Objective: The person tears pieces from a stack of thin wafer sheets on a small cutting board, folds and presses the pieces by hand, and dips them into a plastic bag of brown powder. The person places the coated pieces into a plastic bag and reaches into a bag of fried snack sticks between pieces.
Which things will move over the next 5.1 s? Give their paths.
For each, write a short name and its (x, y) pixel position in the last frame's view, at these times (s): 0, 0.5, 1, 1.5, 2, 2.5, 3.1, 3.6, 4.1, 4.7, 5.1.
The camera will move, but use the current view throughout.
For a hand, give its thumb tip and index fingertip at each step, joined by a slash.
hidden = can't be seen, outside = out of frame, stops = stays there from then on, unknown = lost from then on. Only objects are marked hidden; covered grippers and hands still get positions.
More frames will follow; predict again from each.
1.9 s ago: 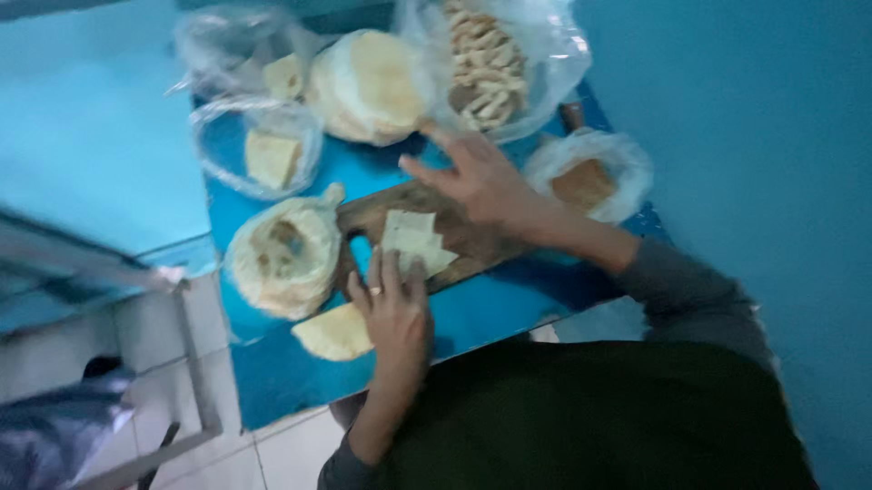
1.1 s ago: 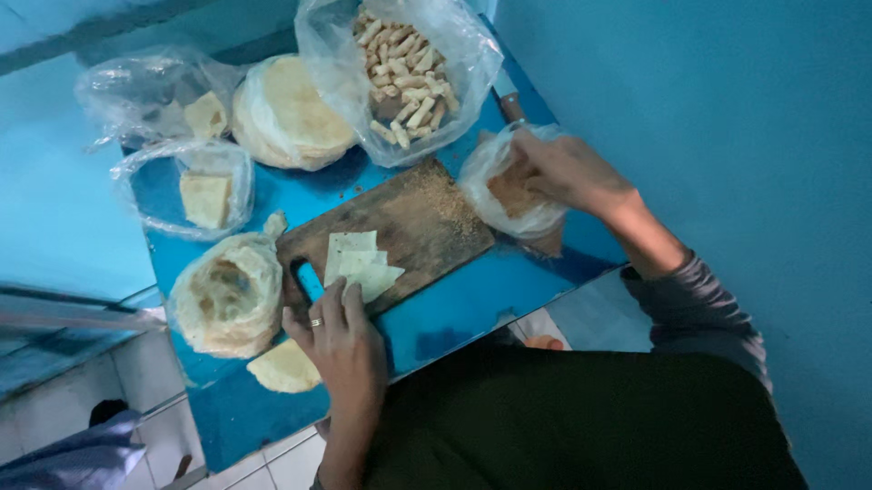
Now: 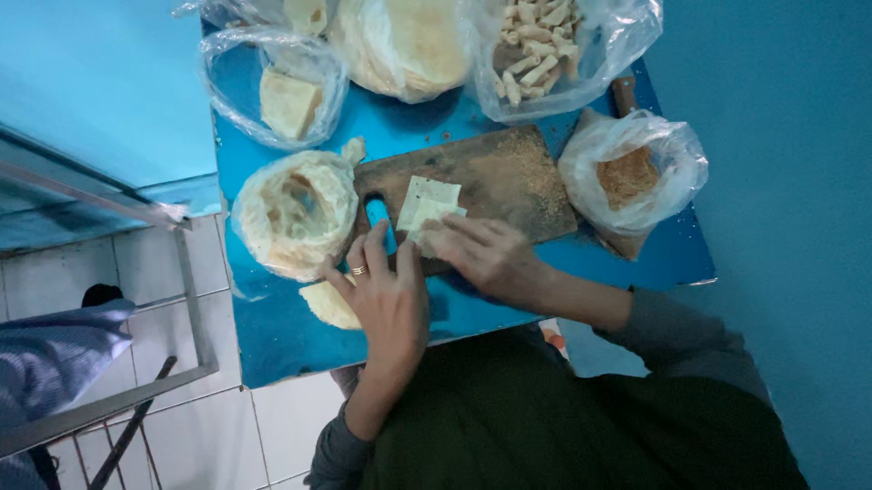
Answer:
left hand: (411, 259)/(406, 246) (408, 257)/(397, 247) (414, 258)/(406, 249) (412, 247)/(411, 231) (413, 252)/(409, 245) (408, 264)/(407, 248) (416, 240)/(404, 232) (408, 246)/(406, 239) (412, 229)/(403, 217) (415, 251)/(411, 233) (418, 236)/(410, 230)
right hand: (451, 258)/(434, 237) (470, 245)/(466, 209) (462, 249)/(456, 217) (452, 240)/(448, 208) (441, 245)/(440, 220) (447, 251)/(440, 230) (433, 230)/(426, 205) (434, 231)/(437, 217) (428, 228)/(427, 206) (446, 243)/(435, 210) (439, 240)/(431, 216)

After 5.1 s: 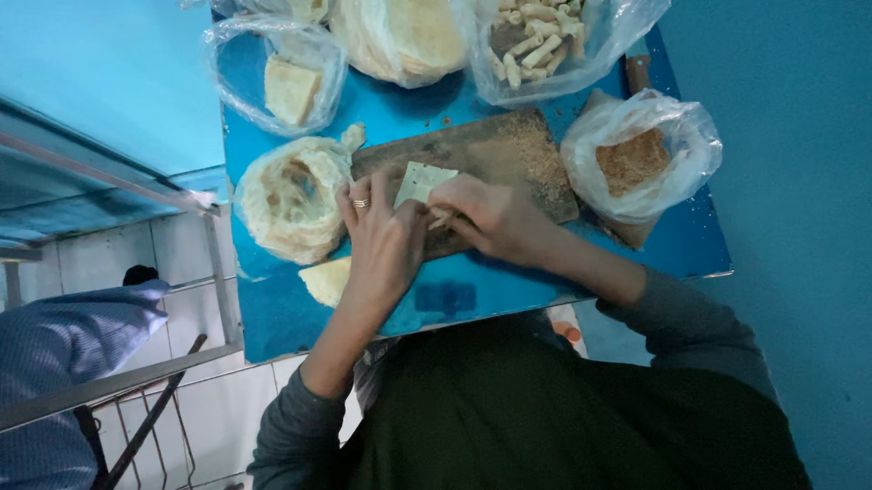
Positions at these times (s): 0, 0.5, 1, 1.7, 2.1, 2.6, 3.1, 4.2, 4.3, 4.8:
small thin wafer piece: (435, 219) (437, 220) (436, 218) (433, 206) (426, 196) (432, 173) hidden hidden hidden hidden
left hand: (426, 218)/(418, 212) (427, 211)/(420, 208) (427, 214)/(418, 209) (424, 207)/(419, 194) (424, 219)/(412, 187) (417, 219)/(408, 194) (424, 240)/(427, 218) (410, 221)/(389, 215) (410, 223)/(391, 218) (413, 228)/(403, 220)
right hand: (447, 222)/(438, 197) (458, 234)/(451, 220) (443, 207)/(441, 180) (435, 201)/(433, 171) (433, 190)/(424, 172) (428, 182)/(428, 142) (556, 26)/outside (537, 166)/(554, 137) (459, 199)/(469, 175) (468, 188)/(463, 164)

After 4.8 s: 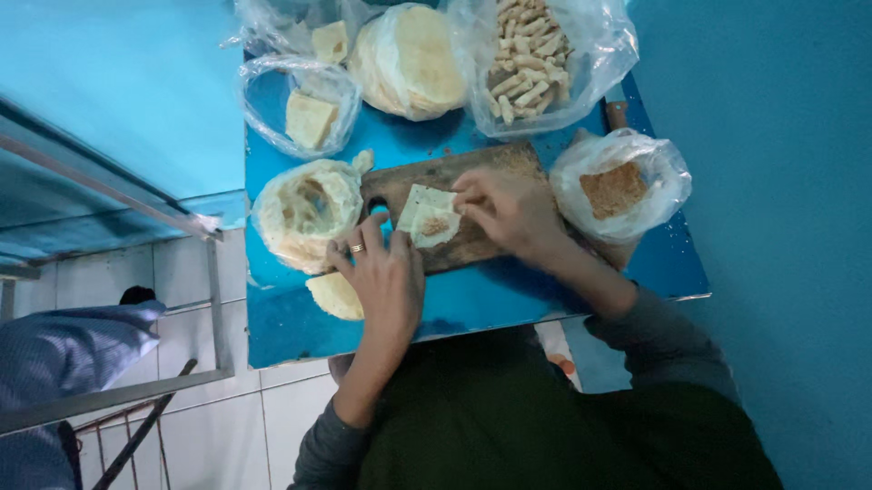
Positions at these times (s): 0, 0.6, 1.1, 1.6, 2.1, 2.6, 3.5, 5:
left hand: (412, 248)/(403, 239) (412, 233)/(413, 220) (419, 237)/(418, 219) (418, 249)/(414, 237) (415, 228)/(407, 220) (406, 234)/(407, 223) (408, 226)/(407, 225) (417, 226)/(413, 221)
right hand: (463, 213)/(459, 191) (449, 227)/(447, 198) (452, 222)/(456, 188) (438, 232)/(434, 204) (427, 220)/(424, 194) (434, 224)/(426, 201) (433, 231)/(423, 202) (428, 213)/(433, 194)

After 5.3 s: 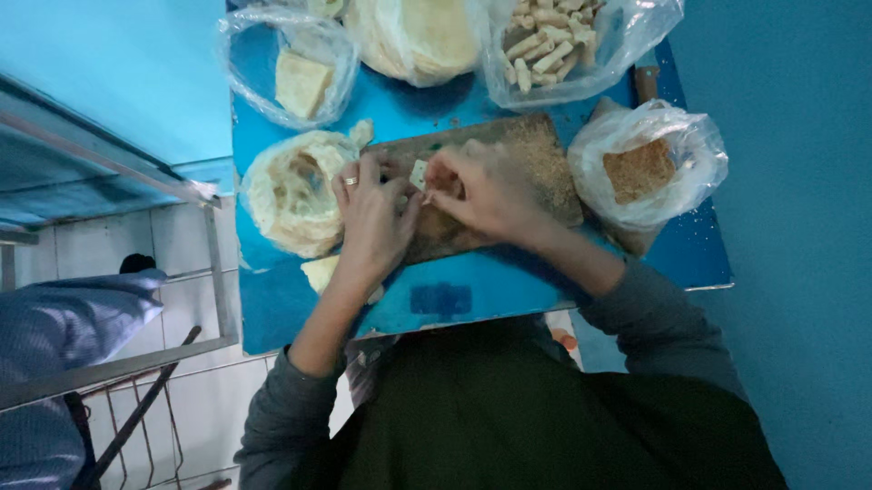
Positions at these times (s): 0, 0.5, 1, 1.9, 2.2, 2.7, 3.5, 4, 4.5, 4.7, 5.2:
small thin wafer piece: (424, 197) (424, 199) (429, 200) (437, 199) (433, 201) (437, 198) (431, 172) (432, 168) (434, 163) (498, 94) hidden
left hand: (418, 201)/(414, 192) (418, 200)/(414, 194) (418, 197)/(409, 189) (422, 209)/(422, 195) (426, 200)/(420, 190) (424, 200)/(418, 194) (418, 197)/(422, 176) (424, 210)/(419, 200) (418, 213)/(414, 202) (419, 213)/(416, 206) (400, 212)/(391, 190)
right hand: (430, 199)/(433, 178) (430, 203)/(432, 182) (432, 197)/(435, 185) (454, 209)/(445, 187) (444, 202)/(446, 187) (439, 189)/(442, 172) (435, 154)/(442, 131) (469, 144)/(465, 121) (429, 162)/(437, 141) (509, 106)/(508, 75) (633, 160)/(633, 148)

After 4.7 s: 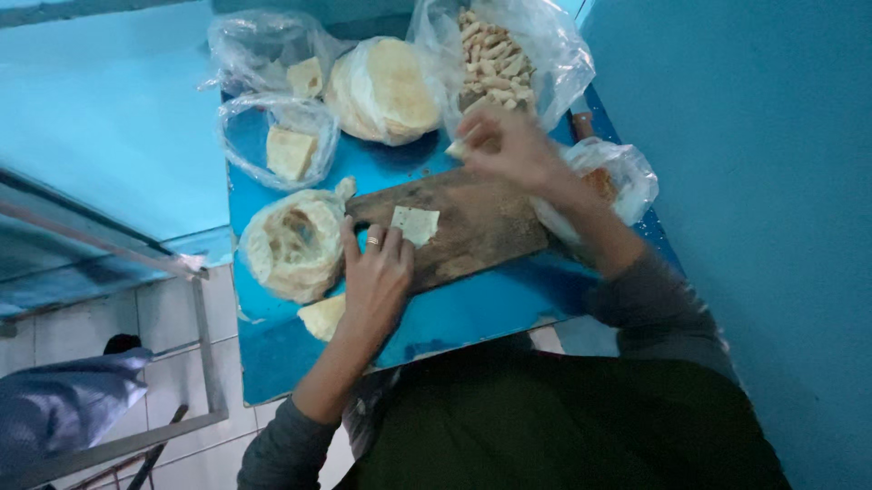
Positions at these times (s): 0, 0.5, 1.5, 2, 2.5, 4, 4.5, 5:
small thin wafer piece: (416, 225) (416, 225) (416, 225) (416, 225) (415, 223) (401, 217) (403, 215) (395, 212)
left hand: (402, 256)/(399, 252) (384, 257)/(375, 239) (381, 247)/(362, 239) (387, 246)/(379, 242) (390, 241)/(396, 218) (393, 238)/(386, 219) (394, 229)/(386, 217) (395, 230)/(392, 216)
right hand: (470, 159)/(466, 134) (578, 193)/(576, 182) (405, 236)/(404, 222) (426, 218)/(422, 194) (418, 218)/(418, 199) (416, 230)/(410, 219) (407, 218)/(407, 201) (407, 219)/(409, 197)

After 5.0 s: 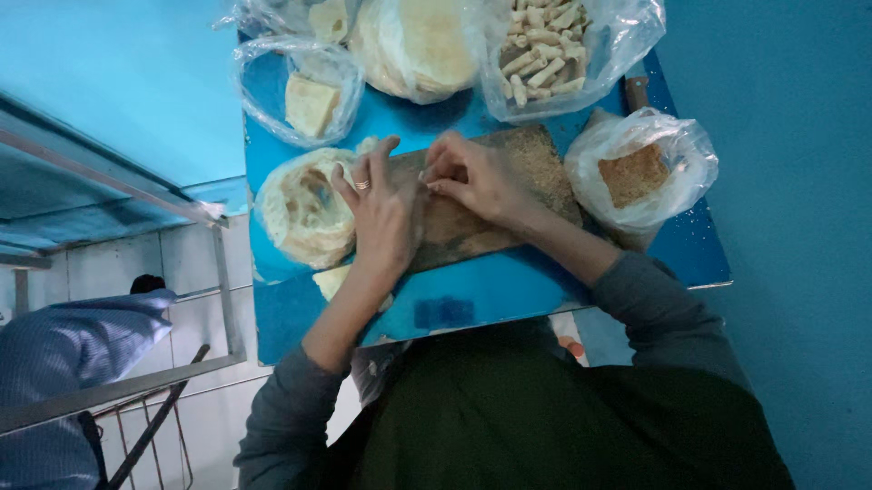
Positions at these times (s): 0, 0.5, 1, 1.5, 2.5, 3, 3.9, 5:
half-round stack of wafer sheets: (337, 284) (337, 284) (337, 284) (364, 297) (511, 137) (482, 164) (605, 269) (422, 248)
left hand: (419, 197)/(416, 181) (368, 192)/(355, 148) (327, 292)/(304, 283) (345, 284)/(323, 276) (349, 299)/(304, 264) (383, 283)/(369, 254) (266, 279)/(259, 273) (404, 240)/(412, 228)
right hand: (433, 186)/(437, 161) (427, 165)/(421, 149) (420, 164)/(407, 138) (545, 72)/(548, 33) (499, 161)/(497, 120) (460, 198)/(456, 165) (563, 272)/(567, 233) (447, 214)/(436, 157)

